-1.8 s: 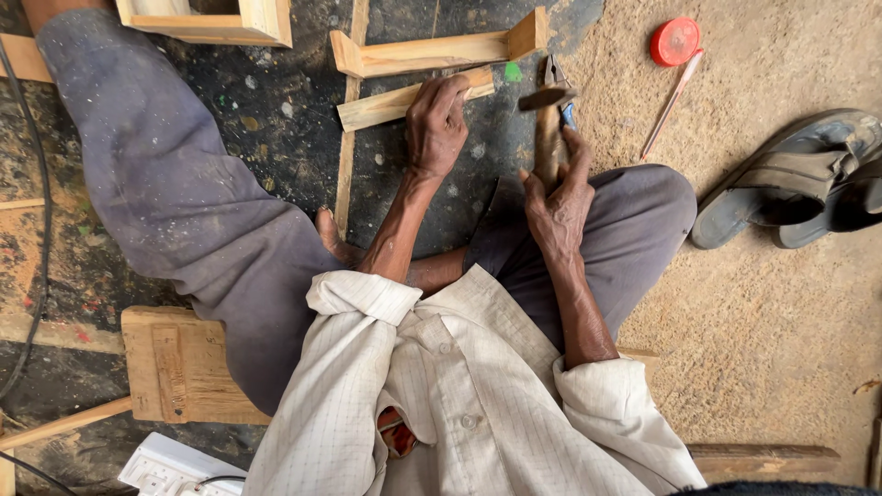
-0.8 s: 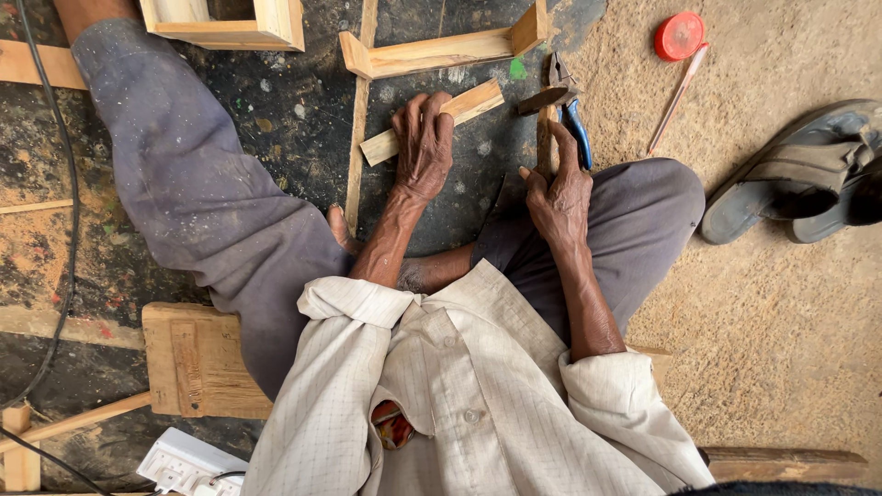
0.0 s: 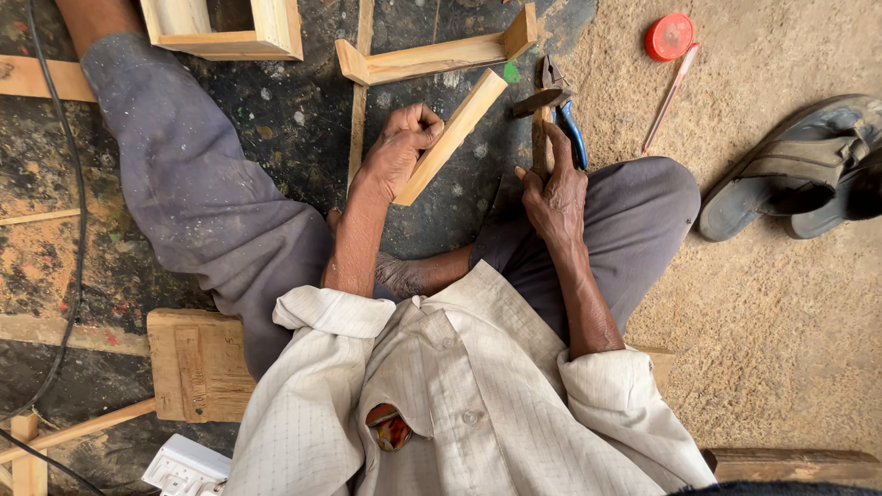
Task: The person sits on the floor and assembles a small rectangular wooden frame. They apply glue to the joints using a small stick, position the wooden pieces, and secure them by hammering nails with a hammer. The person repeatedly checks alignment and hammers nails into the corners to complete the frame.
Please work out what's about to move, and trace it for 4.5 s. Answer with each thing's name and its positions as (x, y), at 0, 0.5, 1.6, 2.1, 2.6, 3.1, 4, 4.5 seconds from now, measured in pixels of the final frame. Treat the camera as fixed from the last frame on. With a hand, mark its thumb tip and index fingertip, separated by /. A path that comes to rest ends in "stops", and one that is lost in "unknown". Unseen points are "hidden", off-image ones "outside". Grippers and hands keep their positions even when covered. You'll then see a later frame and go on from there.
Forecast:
hammer with wooden handle: (543, 141) (535, 188) (540, 158) (532, 157) (550, 146) (532, 144) stops
short flat wooden slat: (449, 138) (446, 145) (414, 114) stops
left hand: (442, 133)/(434, 132) (440, 134)/(433, 136) (459, 114)/(461, 100) (486, 101)/(498, 88) (484, 101)/(484, 71) (491, 106)/(486, 76) (488, 102)/(485, 70) (493, 110)/(493, 77)
right hand: (528, 174)/(549, 124) (520, 148)/(491, 100) (531, 182)/(558, 132) (533, 168)/(531, 152) (530, 190)/(567, 146) (525, 185)/(551, 134) (535, 189)/(542, 141) (527, 193)/(549, 144)

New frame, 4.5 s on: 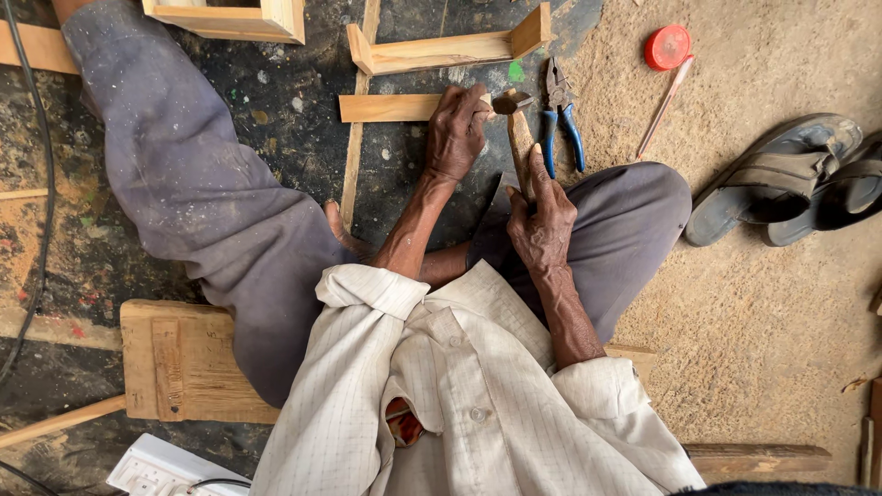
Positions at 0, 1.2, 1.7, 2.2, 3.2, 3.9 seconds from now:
hammer with wooden handle: (521, 145) (514, 147) (532, 152) (484, 176) (484, 169) (464, 168)
short flat wooden slat: (415, 107) (414, 111) (434, 108) stops
left hand: (483, 109)/(485, 77) (482, 108)/(487, 80) (496, 90)/(512, 69) (462, 2)/outside (445, 97)/(457, 81) (387, 94)/(384, 98)
right hand: (514, 193)/(539, 145) (514, 192)/(529, 146) (514, 194)/(550, 154) (482, 218)/(500, 174) (482, 212)/(498, 165) (472, 204)/(475, 158)

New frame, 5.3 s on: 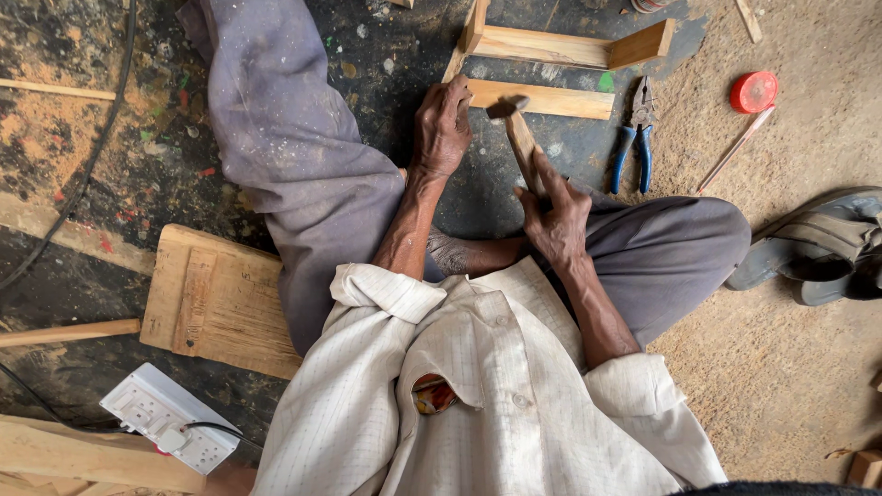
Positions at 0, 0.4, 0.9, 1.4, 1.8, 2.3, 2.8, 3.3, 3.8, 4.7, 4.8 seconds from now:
hammer with wooden handle: (525, 149) (507, 130) (503, 131) (506, 133) (506, 137) (519, 141) (556, 203) stops
short flat wooden slat: (539, 99) (538, 101) (541, 101) (540, 103) (541, 105) (541, 105) (511, 120) (521, 127) stops
thin wooden glue stick: (744, 11) (744, 11) (744, 11) (744, 11) (744, 11) (744, 11) (744, 11) outside outside outside outside
left hand: (467, 92)/(466, 63) (471, 93)/(461, 68) (468, 90)/(459, 67) (474, 91)/(461, 64) (467, 82)/(467, 64) (465, 102)/(463, 81) (428, 123)/(435, 98) (476, 96)/(460, 37) (484, 92)/(462, 48) (477, 95)/(458, 53) (477, 95)/(460, 55)
right hand: (518, 191)/(540, 148) (507, 170)/(520, 130) (510, 172)/(513, 131) (509, 174)/(523, 133) (510, 174)/(520, 134) (515, 187)/(532, 146) (586, 213)/(584, 190) (699, 71)/(749, 12) (790, 67)/(796, 62) (717, 9)/(723, 14) (728, 2)/(727, 12)

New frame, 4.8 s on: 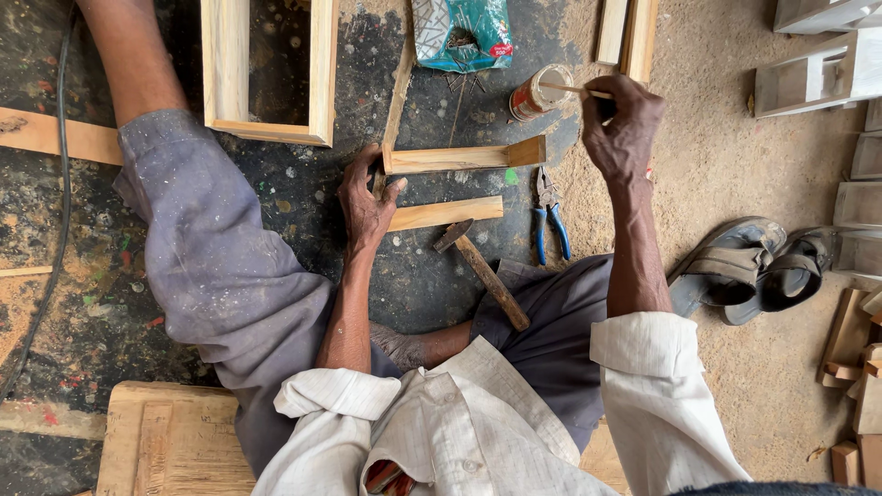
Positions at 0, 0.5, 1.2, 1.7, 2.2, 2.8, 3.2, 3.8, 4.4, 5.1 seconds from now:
thin wooden glue stick: (579, 90) (632, 108) (445, 166) (436, 174) (436, 170) (445, 170) (432, 167) (621, 111) (573, 91) (571, 91)
left hand: (404, 182)/(381, 151) (405, 176)/(383, 146) (408, 154)/(394, 131) (406, 159)/(399, 133) (406, 162)/(398, 133) (405, 164)/(399, 134) (404, 162)/(399, 138) (387, 172)/(389, 147) (391, 174)/(380, 151) (389, 172)/(377, 151)
right hand: (586, 83)/(589, 90) (663, 112)/(661, 111) (509, 188)/(505, 174) (505, 188)/(499, 178) (501, 184)/(496, 174) (517, 183)/(508, 174) (518, 191)/(500, 172) (661, 130)/(659, 126) (597, 92)/(585, 93) (592, 90)/(583, 97)

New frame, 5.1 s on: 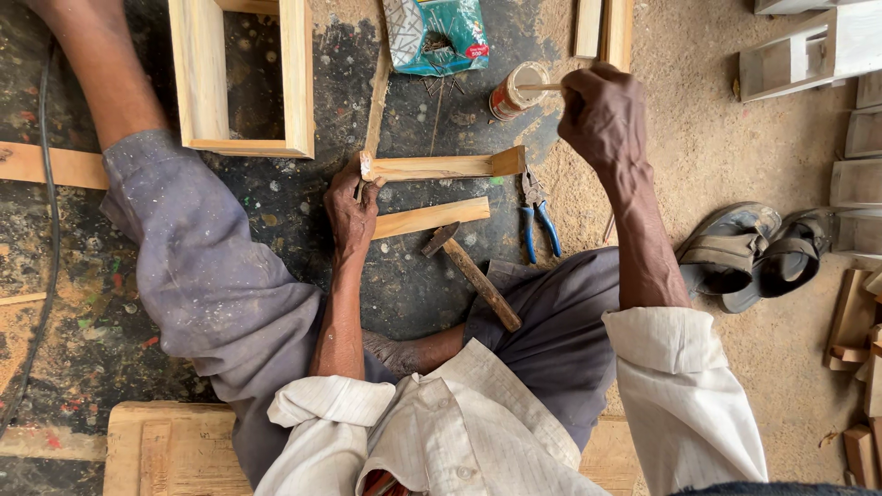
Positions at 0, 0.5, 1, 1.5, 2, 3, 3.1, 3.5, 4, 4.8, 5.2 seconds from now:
thin wooden glue stick: (549, 87) (577, 84) (584, 96) (610, 116) (567, 176) (569, 176) (566, 172) (561, 181) (568, 168) (560, 176) (557, 169)
right hand: (575, 84)/(567, 92) (610, 86)/(609, 88) (627, 99)/(618, 102) (671, 146)/(665, 146) (603, 202)/(605, 193) (603, 205)/(608, 194) (601, 203)/(606, 187) (603, 214)/(592, 204) (605, 198)/(606, 190) (593, 197)/(594, 189) (594, 192)/(594, 185)

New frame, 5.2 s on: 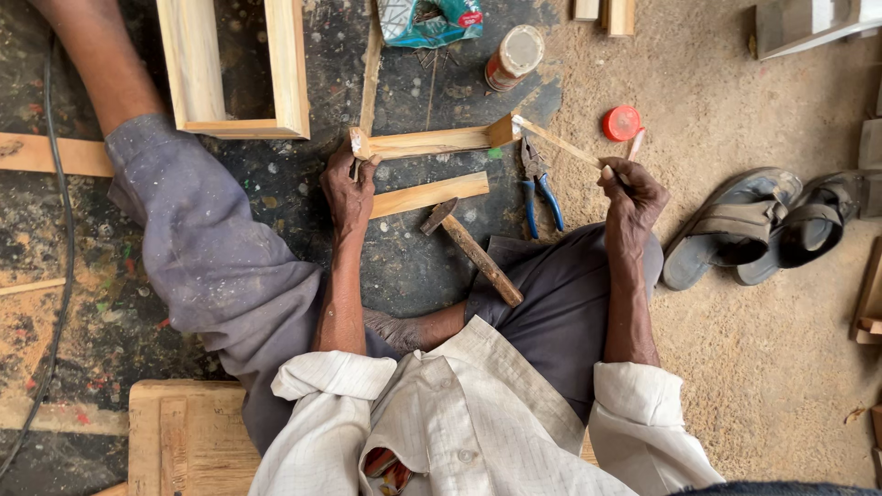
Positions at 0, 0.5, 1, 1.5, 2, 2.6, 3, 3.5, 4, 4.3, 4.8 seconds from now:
hammer with wooden handle: (477, 254) (477, 254) (477, 254) (477, 254) (477, 254) (477, 254) (477, 254) (477, 254) (477, 254) (477, 254) (511, 232)
short flat wooden slat: (426, 194) (426, 194) (426, 194) (426, 194) (426, 194) (426, 194) (426, 194) (426, 194) (426, 194) (425, 194) (397, 195)
U-shaped wooden frame piece: (434, 141) (432, 139) (435, 141) (437, 141) (447, 133) (466, 133) (461, 135) (443, 139) (428, 144) (414, 144) (389, 144)
thin wooden glue stick: (566, 146) (563, 142) (565, 143) (572, 134) (501, 131) (447, 157) (457, 137) (530, 32) (533, 54) (525, 62) (525, 62)
left hand: (376, 155)/(363, 142) (376, 155)/(362, 140) (376, 155)/(359, 132) (378, 153)/(359, 129) (379, 148)/(373, 121) (395, 146)/(388, 121) (383, 146)/(385, 120) (383, 152)/(366, 129) (372, 158)/(355, 138) (376, 184)/(375, 170) (463, 159)/(462, 124)
right hand: (606, 169)/(606, 161) (604, 165)/(603, 157) (609, 165)/(607, 158) (621, 162)/(617, 156) (573, 152)/(567, 148) (500, 162)/(495, 155) (528, 151)/(517, 151) (570, 66)/(570, 55) (549, 92)/(582, 57) (497, 249)/(497, 228) (484, 256)/(504, 224)

